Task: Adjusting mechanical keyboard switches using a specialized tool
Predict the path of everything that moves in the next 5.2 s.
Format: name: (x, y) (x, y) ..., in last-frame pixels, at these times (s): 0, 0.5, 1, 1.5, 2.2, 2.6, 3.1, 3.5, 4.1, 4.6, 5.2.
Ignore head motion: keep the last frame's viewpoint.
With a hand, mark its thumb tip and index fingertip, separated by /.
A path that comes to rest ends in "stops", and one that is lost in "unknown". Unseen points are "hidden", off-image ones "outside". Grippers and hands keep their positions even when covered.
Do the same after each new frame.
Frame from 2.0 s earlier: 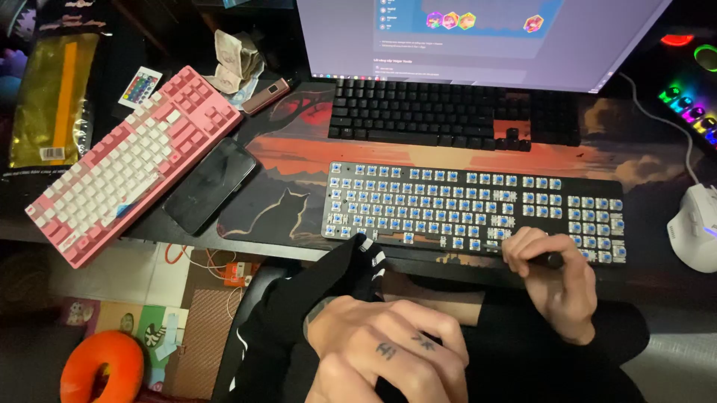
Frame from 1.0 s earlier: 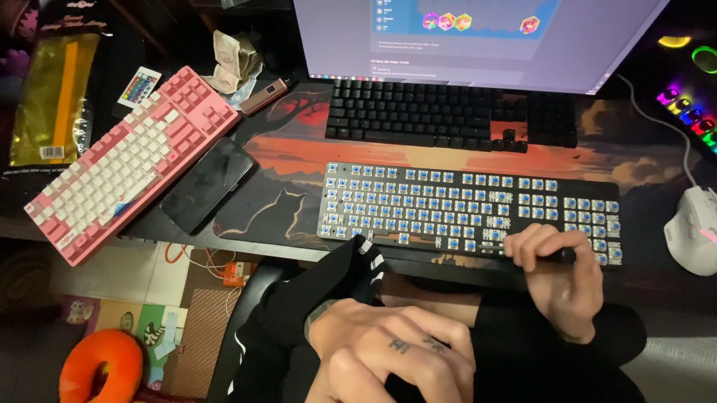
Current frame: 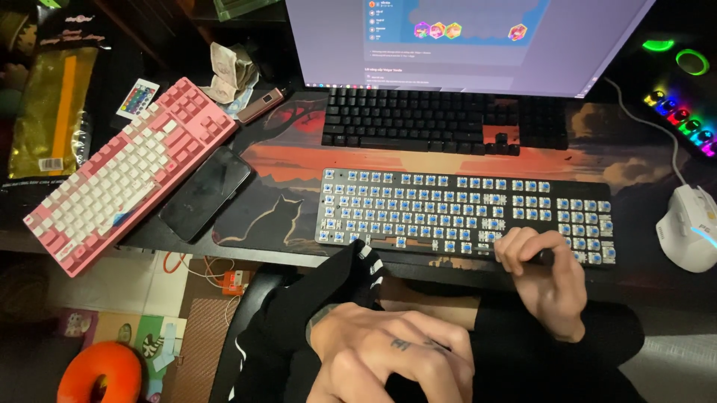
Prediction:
left hand: outside (385, 396)/(437, 399) outside/(408, 402) outside outside outside outside outside outside/(453, 399) outside/(375, 391) (441, 268)/(439, 213)
right hand: (558, 249)/(519, 260) (559, 256)/(514, 270) (552, 260)/(524, 261) (548, 267)/(530, 261) (546, 265)/(528, 249) (543, 262)/(533, 245) (539, 263)/(528, 247) (546, 259)/(532, 248) (541, 267)/(537, 251) (541, 263)/(532, 251) (527, 264)/(527, 247)

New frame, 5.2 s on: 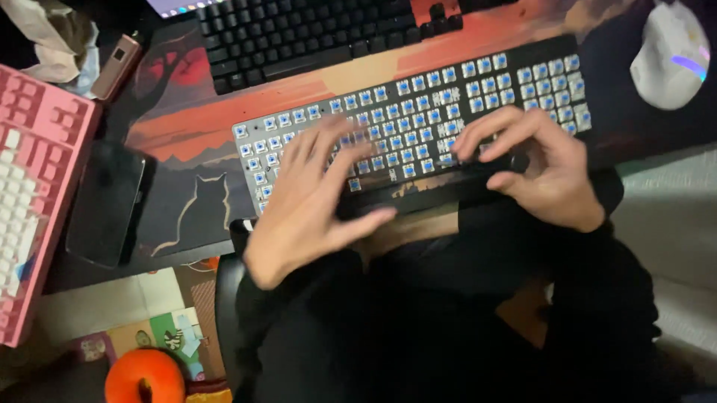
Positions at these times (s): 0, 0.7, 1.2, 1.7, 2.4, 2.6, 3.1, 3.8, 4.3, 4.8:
black-handled screwdriver: (488, 165) (602, 78) (583, 87) (572, 70) (558, 94) (551, 107) (544, 98) (533, 85) (550, 90) (530, 79)
left hand: (395, 215)/(375, 148) (427, 180)/(394, 82) (417, 183)/(395, 88) (425, 185)/(386, 87) (415, 199)/(381, 95) (413, 200)/(381, 104) (412, 198)/(378, 106) stops
right hand: (492, 182)/(488, 159) (628, 75)/(619, 63) (572, 87)/(562, 81) (670, 38)/(586, 43) (635, 67)/(556, 74) (586, 112)/(552, 97) (588, 89)/(567, 69) (521, 85)/(565, 63) (526, 79)/(519, 95) (513, 85)/(538, 72)

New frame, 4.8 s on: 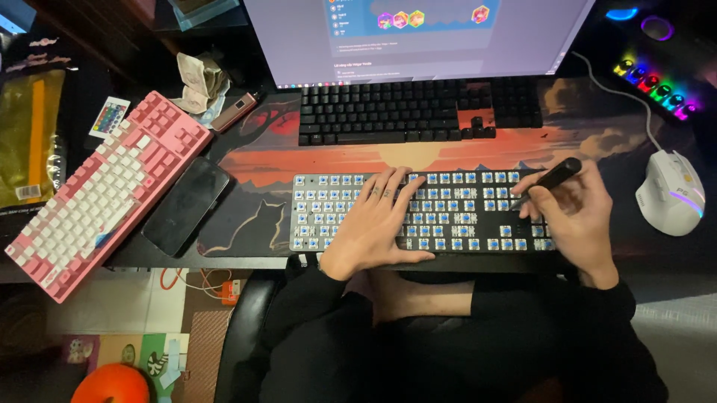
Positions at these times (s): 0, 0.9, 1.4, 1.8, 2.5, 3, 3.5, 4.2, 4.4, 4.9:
black-handled screwdriver: (546, 184) (541, 188) (551, 192) (555, 204) (551, 192) (561, 200) (559, 197) (565, 198) (559, 201) (560, 202)
right hand: (532, 185)/(552, 179) (518, 203)/(524, 190) (530, 191)/(537, 190) (513, 195)/(556, 190) (592, 185)/(588, 166) (624, 184)/(564, 195) (602, 191)/(577, 184) (632, 189)/(584, 182) (593, 197)/(594, 183) (590, 201)/(590, 188)

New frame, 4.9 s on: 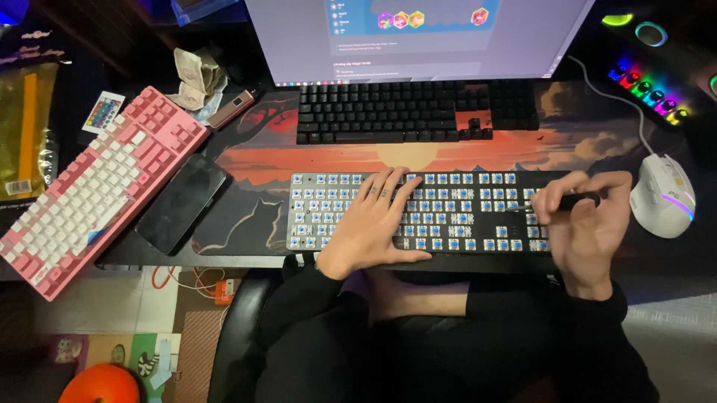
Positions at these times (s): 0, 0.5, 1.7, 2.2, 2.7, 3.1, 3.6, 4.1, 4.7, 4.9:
right hand: (587, 203)/(587, 189) (593, 201)/(582, 189) (585, 201)/(579, 189) (592, 199)/(575, 185) (614, 192)/(574, 181) (614, 194)/(574, 185) (616, 188)/(566, 194) (610, 185)/(570, 195) (589, 201)/(578, 187) (609, 186)/(565, 196)

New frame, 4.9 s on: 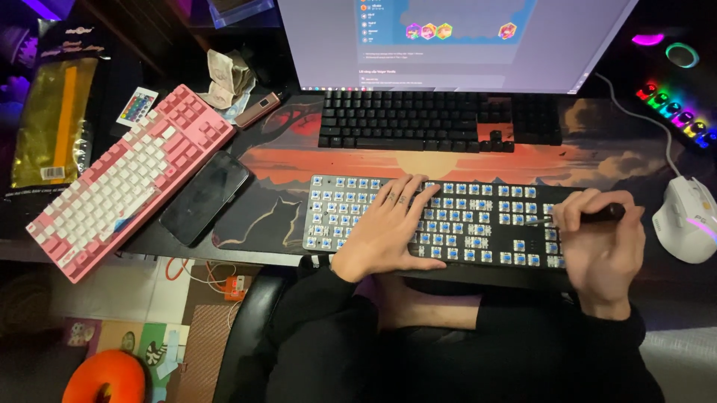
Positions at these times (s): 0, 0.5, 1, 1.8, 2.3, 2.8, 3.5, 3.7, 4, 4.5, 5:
right hand: (635, 206)/(589, 213) (622, 212)/(599, 207) (610, 219)/(605, 203) (620, 217)/(608, 198) (648, 207)/(593, 209) (612, 217)/(600, 204) (638, 205)/(591, 213) (617, 218)/(604, 202) (618, 214)/(604, 203) (620, 215)/(603, 200) (644, 207)/(595, 209)

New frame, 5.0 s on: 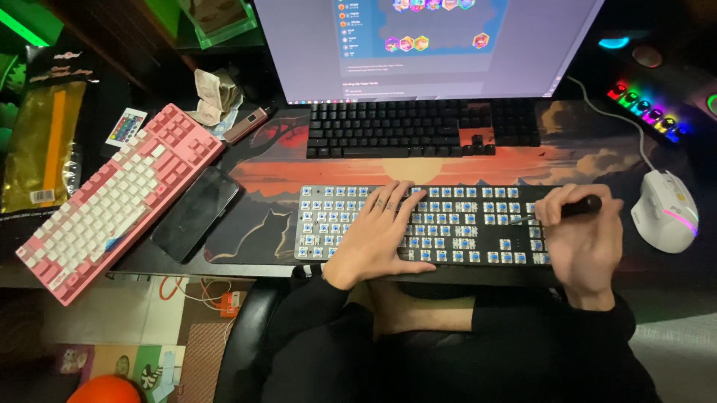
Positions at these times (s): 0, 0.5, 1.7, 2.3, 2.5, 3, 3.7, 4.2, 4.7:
right hand: (615, 199)/(570, 204) (591, 206)/(578, 202) (593, 210)/(579, 198) (610, 202)/(574, 203) (592, 211)/(580, 199) (594, 208)/(584, 196) (587, 208)/(583, 198) (600, 207)/(580, 197) (615, 196)/(575, 207)

